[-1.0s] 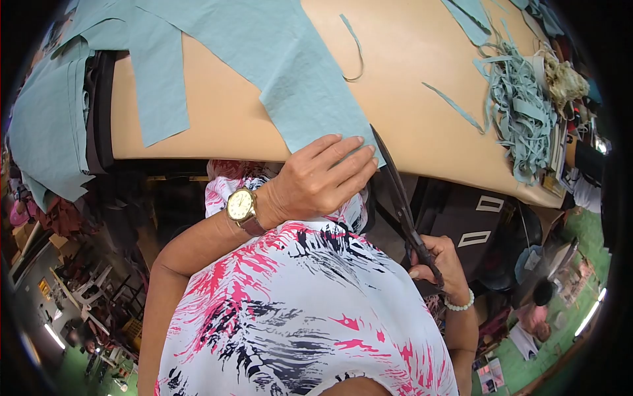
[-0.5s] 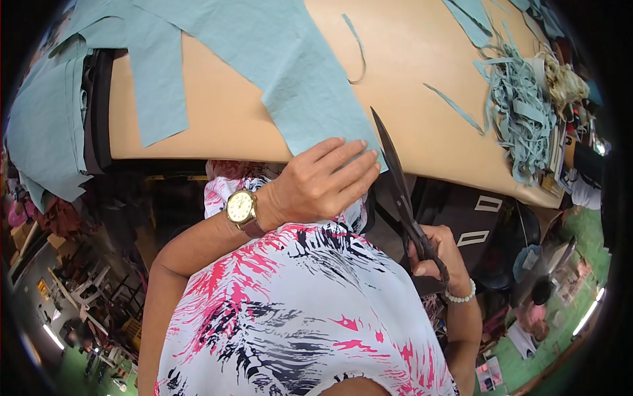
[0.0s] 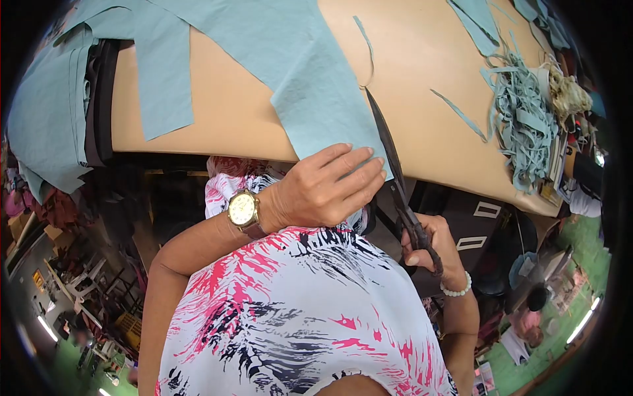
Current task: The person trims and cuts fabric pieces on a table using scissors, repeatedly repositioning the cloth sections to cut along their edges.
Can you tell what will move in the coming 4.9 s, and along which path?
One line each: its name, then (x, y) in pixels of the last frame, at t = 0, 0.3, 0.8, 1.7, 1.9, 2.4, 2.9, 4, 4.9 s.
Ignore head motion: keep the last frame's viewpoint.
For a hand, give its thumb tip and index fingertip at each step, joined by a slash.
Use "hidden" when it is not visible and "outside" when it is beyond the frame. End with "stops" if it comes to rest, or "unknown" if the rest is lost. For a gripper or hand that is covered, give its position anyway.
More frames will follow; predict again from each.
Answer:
large black scissors: (400, 190) (400, 195) (400, 195) (395, 177) (395, 180) (395, 184) (390, 176) (390, 174) (390, 166)
teal fabric garment panel: (295, 57) (296, 59) (295, 55) (287, 55) (287, 55) (285, 56) (280, 58) (269, 28) outside
left hand: (361, 187)/(378, 173) (361, 189)/(377, 176) (361, 189)/(377, 176) (357, 200)/(372, 187) (357, 199)/(372, 188) (357, 200)/(370, 188) (357, 210)/(372, 200) (333, 155)/(336, 124) (245, 88)/(273, 62)
right hand: (397, 264)/(409, 245) (397, 261)/(412, 251) (396, 256)/(413, 252) (397, 240)/(408, 233) (394, 240)/(407, 235) (392, 238)/(409, 236) (389, 233)/(402, 229) (385, 227)/(404, 228) (382, 223)/(397, 230)

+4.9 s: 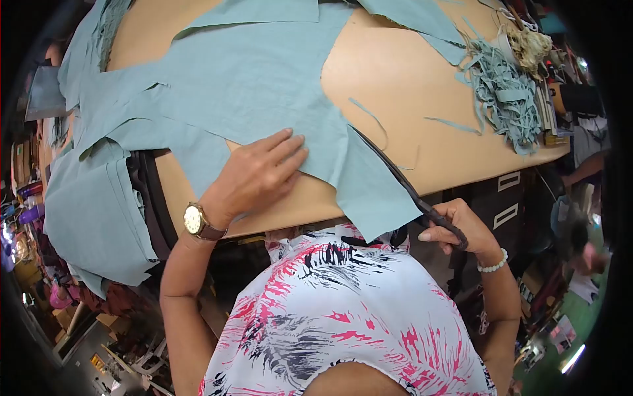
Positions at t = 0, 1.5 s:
large black scissors: (413, 194) (386, 187)
teal fabric garment panel: (277, 94) (262, 126)
left hand: (289, 172)/(305, 148) (329, 180)/(330, 171)
right hand: (421, 237)/(434, 237) (423, 233)/(421, 231)

